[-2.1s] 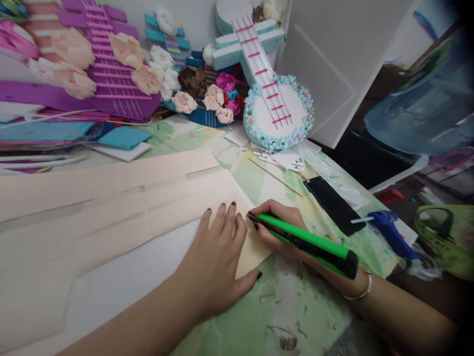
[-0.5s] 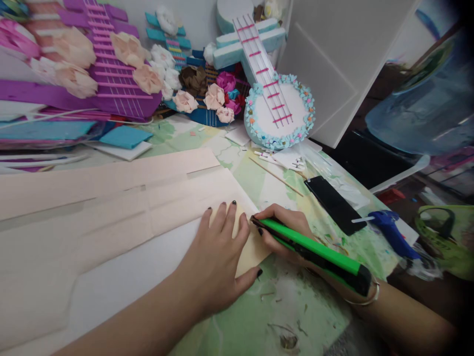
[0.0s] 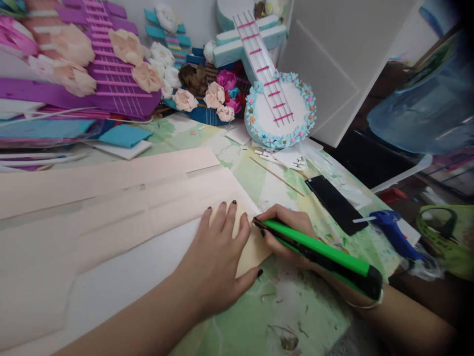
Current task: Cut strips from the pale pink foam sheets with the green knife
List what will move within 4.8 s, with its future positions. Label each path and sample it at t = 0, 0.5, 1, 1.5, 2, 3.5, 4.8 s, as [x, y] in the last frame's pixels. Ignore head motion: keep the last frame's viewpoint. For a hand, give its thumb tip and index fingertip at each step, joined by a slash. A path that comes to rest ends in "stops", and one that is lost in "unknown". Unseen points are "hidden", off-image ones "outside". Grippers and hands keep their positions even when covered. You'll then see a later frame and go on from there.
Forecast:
green utility knife: [317, 254] [321, 259] [323, 255] [319, 253] [320, 257] [327, 273] [342, 285]
right hand: [267, 233]/[259, 224] [271, 234]/[262, 227] [270, 233]/[263, 227] [268, 234]/[260, 224] [268, 235]/[262, 226] [275, 245]/[269, 239] [282, 250]/[274, 244]

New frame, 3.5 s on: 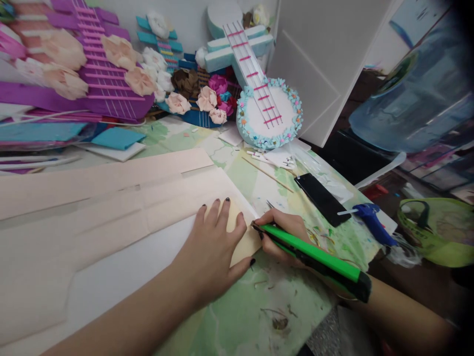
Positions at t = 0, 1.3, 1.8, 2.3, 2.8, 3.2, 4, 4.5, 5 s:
green utility knife: [311, 257] [323, 266] [325, 267] [334, 273] [341, 276] [342, 278] [345, 281] [349, 235] [244, 176]
right hand: [266, 237]/[260, 231] [272, 240]/[265, 236] [274, 243]/[267, 238] [277, 247]/[270, 242] [280, 250]/[272, 244] [281, 251]/[273, 245] [280, 252]/[274, 247] [284, 214]/[284, 205] [219, 198]/[217, 185]

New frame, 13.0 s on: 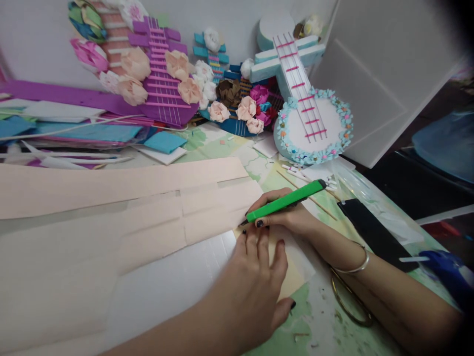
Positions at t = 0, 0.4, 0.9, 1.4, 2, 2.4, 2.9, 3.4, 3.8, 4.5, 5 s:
right hand: [256, 224]/[251, 213] [258, 221]/[254, 210] [256, 221]/[253, 212] [257, 221]/[255, 211] [259, 221]/[255, 211] [259, 219]/[256, 209] stops

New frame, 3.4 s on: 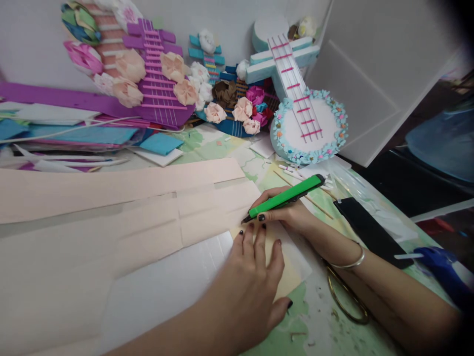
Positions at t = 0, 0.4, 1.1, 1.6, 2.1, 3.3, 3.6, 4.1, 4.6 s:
green utility knife: [284, 198] [284, 198] [285, 197] [287, 196] [288, 194] [291, 193] stops
right hand: [258, 219]/[255, 209] [257, 220]/[253, 210] [259, 218]/[255, 209] [259, 218]/[256, 209] [262, 215]/[260, 206] [265, 215]/[262, 205] stops

